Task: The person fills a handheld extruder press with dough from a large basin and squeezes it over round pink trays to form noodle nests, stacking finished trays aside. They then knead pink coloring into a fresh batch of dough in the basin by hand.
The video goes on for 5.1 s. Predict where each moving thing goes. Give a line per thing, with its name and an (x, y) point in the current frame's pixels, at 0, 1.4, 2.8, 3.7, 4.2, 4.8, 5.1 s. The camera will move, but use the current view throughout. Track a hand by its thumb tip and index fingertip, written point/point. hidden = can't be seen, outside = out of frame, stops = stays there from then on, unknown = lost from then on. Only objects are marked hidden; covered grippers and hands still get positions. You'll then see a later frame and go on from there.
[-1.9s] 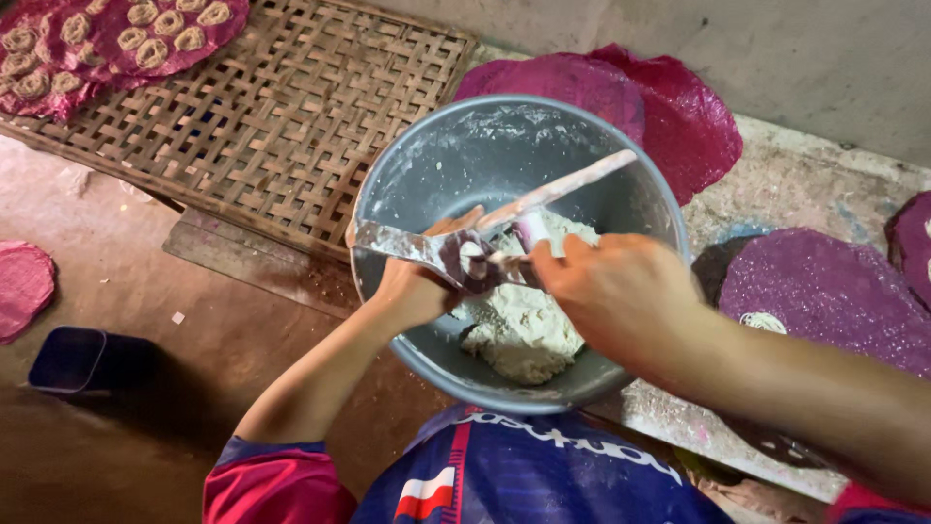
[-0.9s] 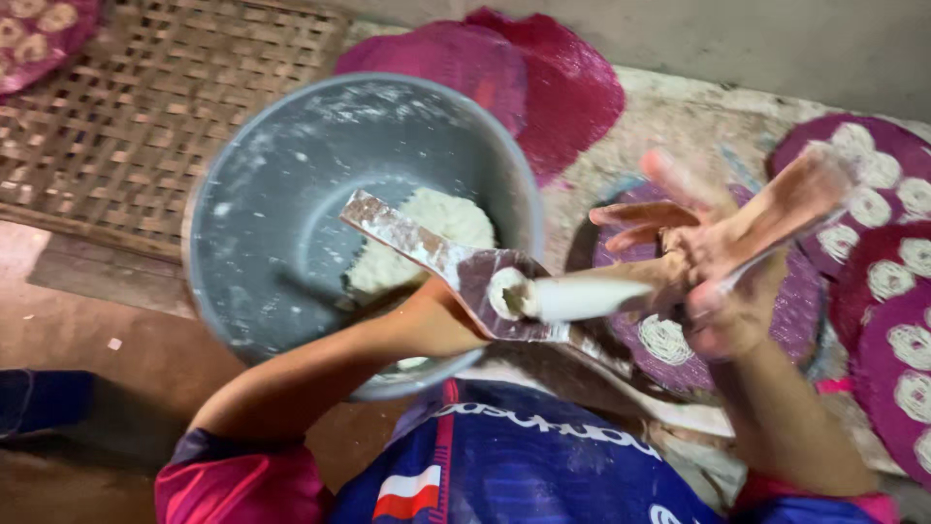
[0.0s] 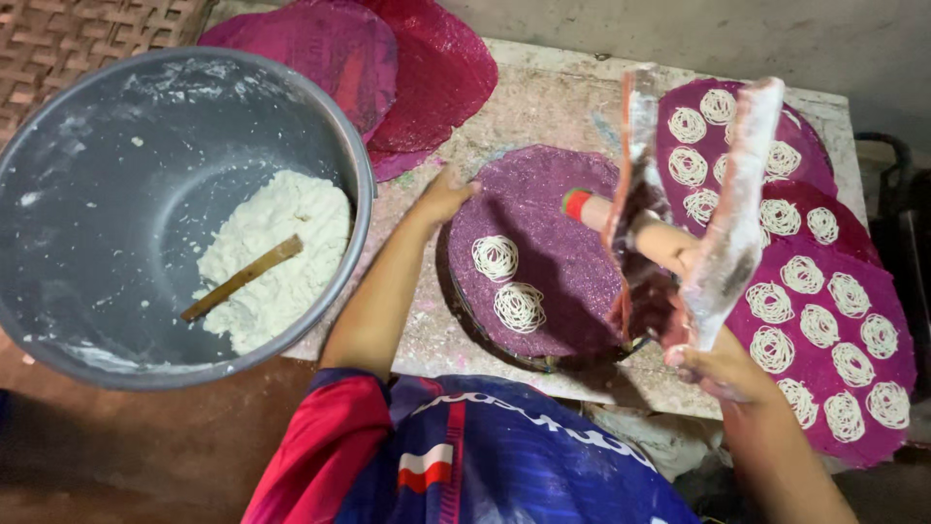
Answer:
wooden handheld extruder press: (672, 245) (559, 262) (568, 257) (549, 192) (570, 191) (578, 217) (593, 175)
left hand: (488, 178)/(466, 148) (454, 164)/(475, 160) (441, 172)/(509, 165) (455, 102)/(481, 110) (502, 132)/(537, 147) (485, 128)/(530, 132) (509, 81)/(532, 98)
right hand: (669, 359)/(660, 302) (626, 291)/(609, 319) (630, 293)/(596, 324) (598, 219)/(594, 264) (614, 216)/(602, 246) (639, 241)/(617, 291) (634, 207)/(635, 251)

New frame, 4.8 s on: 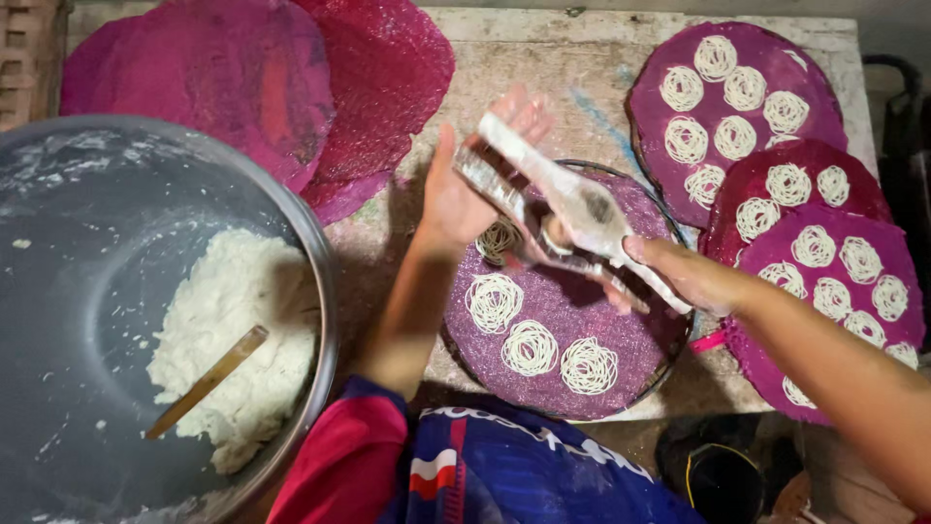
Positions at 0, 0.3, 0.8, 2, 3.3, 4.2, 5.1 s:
wooden handheld extruder press: (572, 218) (583, 166) (578, 162) (585, 232) (599, 193) (628, 267) (642, 263)
left hand: (451, 128)/(504, 125) (470, 63)/(501, 83) (472, 71)/(503, 90) (463, 125)/(495, 158) (525, 165)/(555, 191) (532, 168)/(559, 204) (563, 231)/(591, 253)
right hand: (641, 237)/(620, 286) (632, 198)/(634, 238) (629, 190)/(634, 232) (637, 257)/(629, 299) (642, 231)/(648, 231) (676, 299)/(673, 297) (697, 306)/(688, 312)

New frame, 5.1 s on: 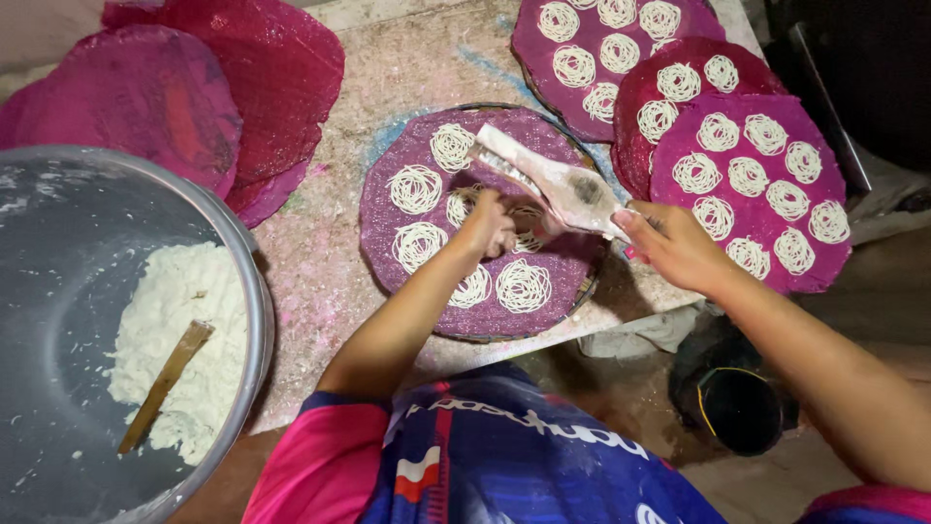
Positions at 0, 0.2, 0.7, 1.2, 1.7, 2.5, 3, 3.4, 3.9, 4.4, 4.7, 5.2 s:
wooden handheld extruder press: (567, 192) (582, 166) (422, 212) outside (84, 350) (75, 353) (77, 352) (59, 347) (109, 356) (38, 363) (52, 367) (26, 358)
flat wooden spatula stick: (164, 386) (164, 386) (164, 386) (164, 386) (164, 386) (285, 358) (268, 364) (269, 344) (215, 318) (306, 395) (322, 388) (265, 382)
left hand: (496, 187)/(532, 203) (518, 193)/(520, 179) (435, 275)/(458, 225) (64, 445)/(86, 400) (109, 417)/(139, 389) (104, 400)/(58, 368) (103, 403)/(58, 364) (87, 392)/(43, 362) (127, 380)/(64, 325) (60, 382)/(8, 344) (75, 385)/(28, 348) (53, 378)/outside
right hand: (623, 217)/(623, 228) (625, 195)/(636, 195) (509, 279)/(532, 229) outside/(163, 509) (145, 290)/(80, 292) (312, 351)/(306, 346) (313, 357)/(280, 359) (309, 345)/(281, 340) (260, 320)/(267, 306) (349, 381)/(358, 368) (359, 397)/(365, 388) (288, 377)/(302, 369)

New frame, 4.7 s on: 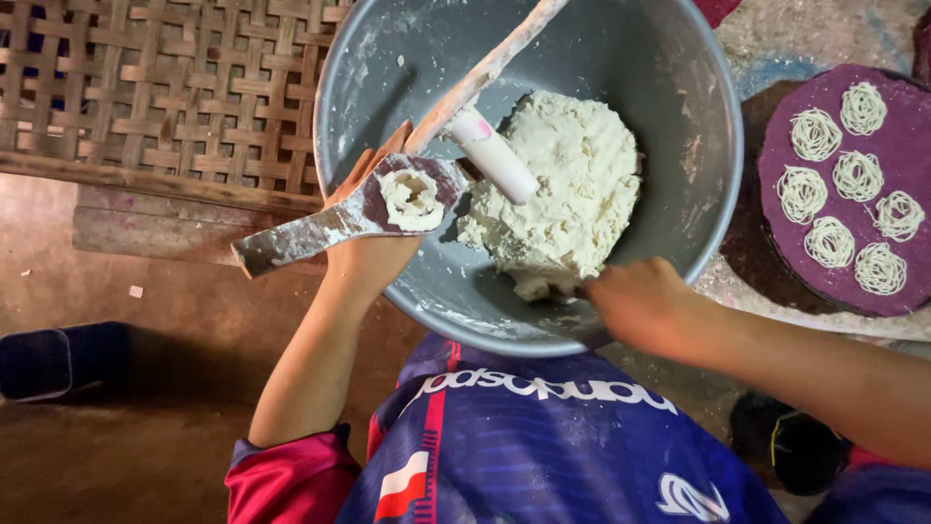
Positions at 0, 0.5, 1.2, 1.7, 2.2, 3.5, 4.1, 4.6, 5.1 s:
wooden handheld extruder press: (425, 172) (425, 154) (482, 166) (437, 96) (445, 56) (520, 83) (820, 324) (896, 218) outside
flat wooden spatula stick: (579, 293) (584, 265) (556, 207) (492, 136) (516, 172) (589, 212) stops
round woven tray with purple mesh liner: (861, 189) (861, 189) (861, 189) (861, 189) (861, 189) (861, 189) (861, 189) (874, 196) (716, 174)
left hand: (428, 197)/(420, 144) (430, 183)/(408, 111) (477, 193)/(476, 128) (449, 123)/(409, 47) (451, 100)/outside (487, 198)/(498, 173) (778, 315)/(783, 289) (779, 230)/(815, 155) (608, 173)/(610, 134)
right hand: (621, 314)/(620, 308) (624, 270)/(601, 268) (631, 224)/(572, 180) (552, 194)/(533, 132) (548, 185)/(535, 151) (728, 194)/(762, 20) (927, 388)/outside outside/(864, 263) outside

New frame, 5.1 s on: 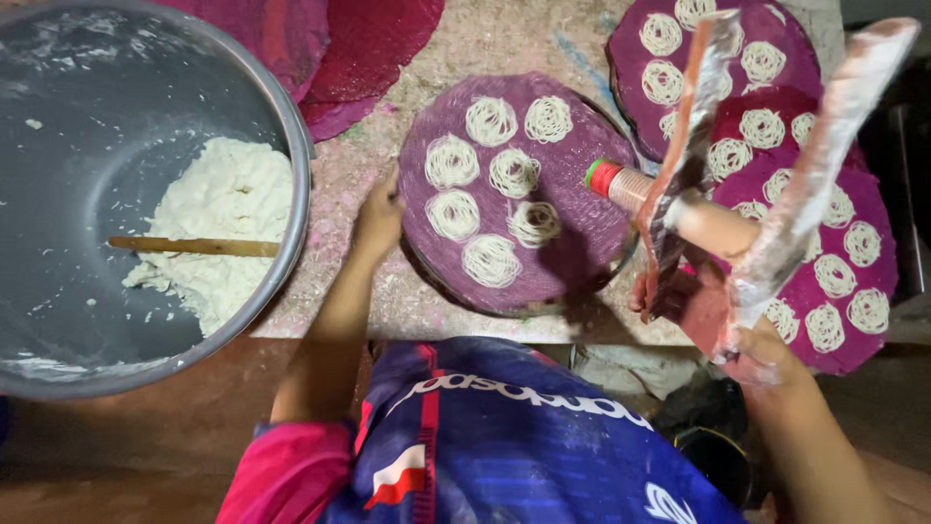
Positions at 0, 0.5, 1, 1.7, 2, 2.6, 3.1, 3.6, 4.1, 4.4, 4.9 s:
wooden handheld extruder press: (716, 230) (604, 280) (630, 250) (631, 255) (632, 239) (657, 239) (619, 172) (613, 167) (638, 161) (660, 148) (744, 258)
left hand: (401, 203)/(399, 166) (494, 142)/(580, 129) (532, 141)/(557, 127) (538, 138)/(556, 141) (557, 131)/(601, 152) (533, 235)/(546, 215) (515, 58)/(545, 73) (513, 57)/(542, 76) (559, 89)/(596, 124) (556, 141)/(563, 130) (363, 98)/(350, 67)
right hand: (726, 348)/(666, 242) (692, 323)/(603, 316) (692, 288)/(653, 326) (692, 294)/(676, 345) (691, 278)/(662, 303) (708, 285)/(667, 313) (671, 207)/(658, 258) (669, 197)/(661, 253) (684, 190)/(670, 228) (700, 187)/(679, 213) (767, 329)/(711, 263)

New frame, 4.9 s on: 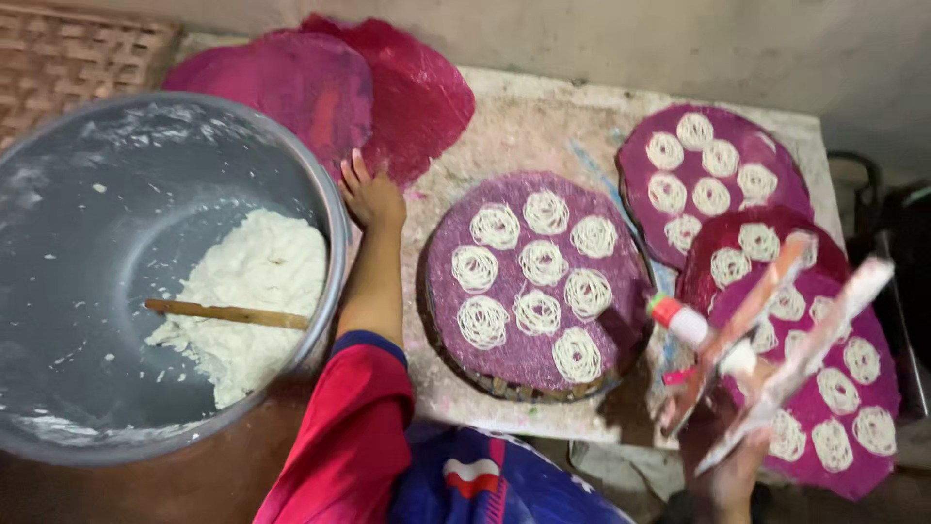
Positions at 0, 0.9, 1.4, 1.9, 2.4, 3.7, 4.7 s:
wooden handheld extruder press: (749, 361) (754, 379) (761, 415) (703, 374) (582, 317) (581, 285) (526, 265)
round pink mesh liner with orange patch: (276, 90) (561, 145) (565, 243) (541, 270) stops
left hand: (390, 177)/(382, 150) (588, 81)/(593, 50) (463, 185)/(466, 160) (449, 257)/(429, 208) (471, 200)/(508, 220) (511, 249)/(538, 284) (414, 186)/(440, 216)
right hand: (777, 438)/(717, 362) (765, 457)/(705, 394) (771, 486)/(717, 421) (730, 444)/(668, 394) (631, 337)/(614, 386) (622, 321)/(620, 331) (570, 282)/(585, 310)

